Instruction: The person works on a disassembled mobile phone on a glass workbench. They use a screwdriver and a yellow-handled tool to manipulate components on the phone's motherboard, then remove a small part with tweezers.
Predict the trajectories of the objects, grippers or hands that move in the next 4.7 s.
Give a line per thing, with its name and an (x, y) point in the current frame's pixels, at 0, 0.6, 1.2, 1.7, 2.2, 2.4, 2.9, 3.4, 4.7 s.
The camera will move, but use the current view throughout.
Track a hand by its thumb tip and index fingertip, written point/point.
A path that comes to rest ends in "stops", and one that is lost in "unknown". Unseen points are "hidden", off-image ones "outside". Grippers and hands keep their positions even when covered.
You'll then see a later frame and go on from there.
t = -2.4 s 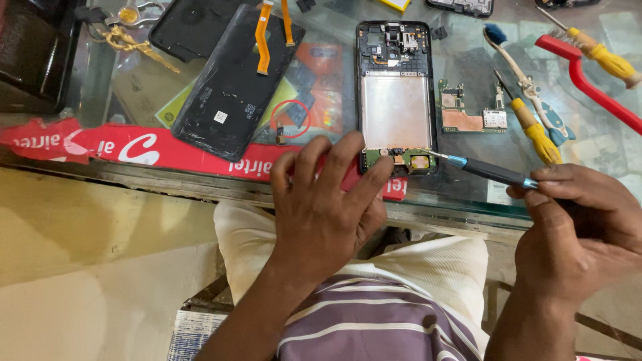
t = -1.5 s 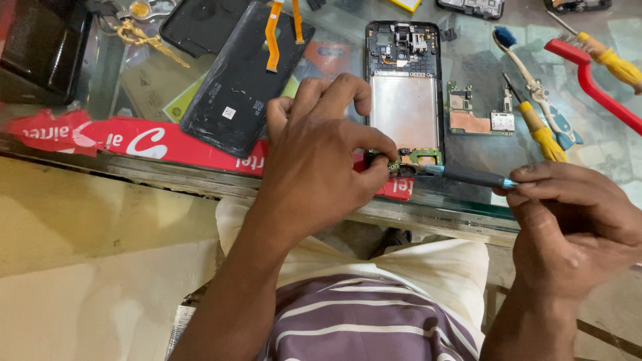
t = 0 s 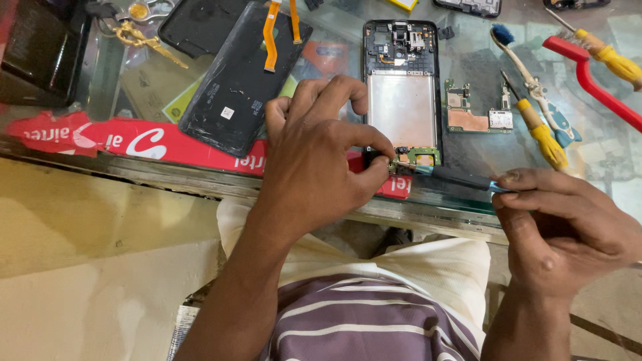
black and teal precision screwdriver: (469, 180) (467, 184) (465, 186) (527, 175) (580, 173) (519, 160) (492, 104) stops
yellow-handled screwdriver: (535, 124) (535, 124) (535, 124) (535, 124) (535, 124) (535, 124) (541, 125) (599, 143) (465, 128)
left hand: (382, 169)/(383, 162) (380, 168)/(381, 161) (384, 169)/(381, 162) (388, 166)/(385, 159) (371, 169)/(379, 164) (374, 168)/(380, 163) (373, 165)/(378, 160) (370, 164)/(381, 160) (368, 168)/(378, 159)
right hand: (510, 190)/(512, 195) (507, 197)/(510, 201) (508, 195)/(511, 201) (572, 188)/(579, 185) (591, 132)/(616, 117) (511, 125)/(532, 106) (537, 145)/(565, 122) (594, 162)/outside (457, 142)/(533, 97)

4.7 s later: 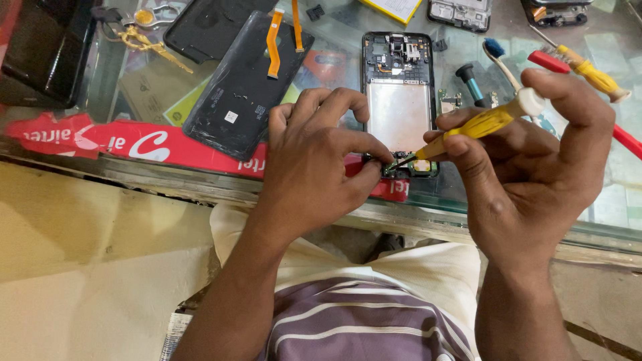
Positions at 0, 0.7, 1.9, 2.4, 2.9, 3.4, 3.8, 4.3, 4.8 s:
yellow-handled screwdriver: (465, 132) (447, 127) (433, 137) (438, 137) (440, 152) (448, 136) (447, 138) (440, 140) (453, 133)
right hand: (457, 145)/(527, 104) (424, 135)/(509, 89) (420, 159)/(481, 104) (420, 172)/(483, 106) (430, 169)/(484, 115) (422, 160)/(513, 100) (427, 154)/(519, 98) (423, 159)/(498, 109) (439, 149)/(530, 101)

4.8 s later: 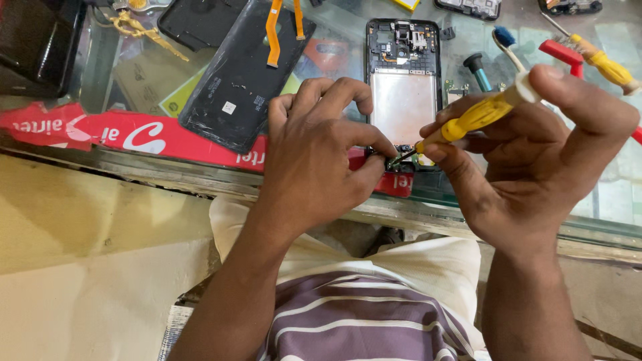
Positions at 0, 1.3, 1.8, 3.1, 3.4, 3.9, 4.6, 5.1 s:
yellow-handled screwdriver: (461, 126) (469, 135) (475, 136) (443, 140) (447, 137) (447, 134) (484, 136) (607, 129)
right hand: (445, 143)/(546, 94) (454, 143)/(530, 111) (451, 142)/(533, 106) (437, 154)/(503, 102) (437, 160)/(503, 104) (424, 159)/(505, 98) (457, 147)/(498, 112) (585, 155)/(607, 157)

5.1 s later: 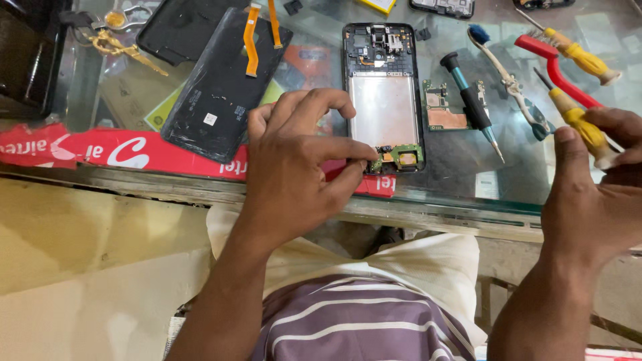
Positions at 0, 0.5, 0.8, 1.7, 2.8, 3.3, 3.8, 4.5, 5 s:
black and teal precision screwdriver: (473, 105) (481, 109) (476, 104) (470, 201) (444, 201) (449, 202) (447, 203) (452, 203) (453, 203)
yellow-handled screwdriver: (578, 120) (502, 114) stops
left hand: (359, 167)/(369, 161) (363, 165)/(373, 155) (365, 165)/(377, 153) (365, 164)/(376, 155) (363, 165)/(371, 161) (364, 166)/(373, 160) (364, 166)/(373, 159) (363, 166)/(374, 159) (375, 167)/(373, 158)
right hand: (564, 146)/(585, 148) (506, 149)/(522, 131) (484, 130)/(497, 118) (428, 190)/(432, 172) (407, 189)/(425, 179) (409, 187)/(425, 176) (408, 189)/(423, 177) (411, 188)/(426, 174) (412, 185)/(427, 171)

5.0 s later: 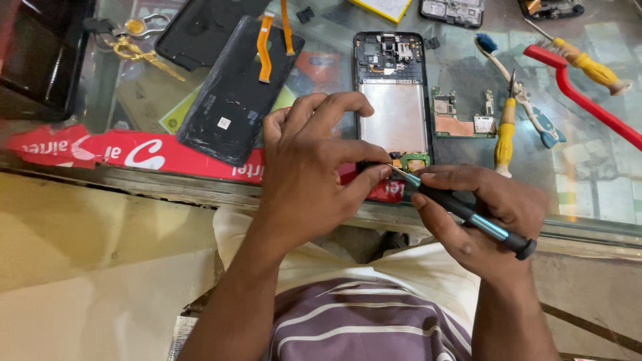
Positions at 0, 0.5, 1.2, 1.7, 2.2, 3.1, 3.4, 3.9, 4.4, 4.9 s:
black and teal precision screwdriver: (462, 211) (479, 204) (477, 203) (482, 207) (480, 205) (480, 207) (480, 206) (481, 206) (489, 209) (482, 207)
left hand: (385, 173)/(382, 165) (227, 96)/(221, 76) (226, 103)/(236, 95) (230, 95)/(238, 94) (240, 92)/(245, 87) (228, 83)/(230, 85) (237, 89)/(230, 85) (244, 77)/(237, 79) (391, 161)/(383, 150) (389, 168)/(370, 131)
right hand: (420, 192)/(435, 178) (436, 188)/(453, 176) (434, 187)/(447, 173) (438, 185)/(453, 173) (437, 184)/(453, 171) (437, 186)/(451, 173) (436, 187)/(450, 171) (436, 189)/(451, 173) (446, 199)/(463, 186) (437, 197)/(457, 186)

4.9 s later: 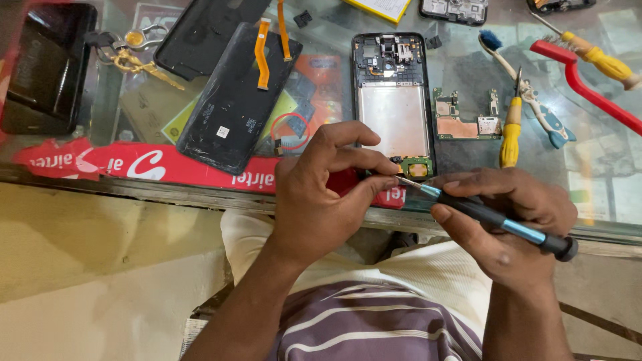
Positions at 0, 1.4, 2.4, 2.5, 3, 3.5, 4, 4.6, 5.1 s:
black and teal precision screwdriver: (487, 215) (498, 203) (525, 203) (525, 203) (523, 202) (524, 202) (512, 199) (491, 189) (482, 187)
left hand: (389, 176)/(368, 140) (368, 164)/(375, 144) (382, 174)/(397, 165) (382, 175)/(395, 165) (383, 174)/(402, 166) (386, 175)/(401, 169) (364, 175)/(399, 170) (372, 175)/(398, 164) (370, 175)/(396, 164)
right hand: (440, 204)/(460, 193) (448, 190)/(466, 177) (479, 181)/(492, 173) (480, 182)/(492, 174) (479, 181)/(492, 173) (480, 181)/(491, 176) (461, 182)/(475, 179) (440, 182)/(452, 175) (433, 178)/(446, 174)

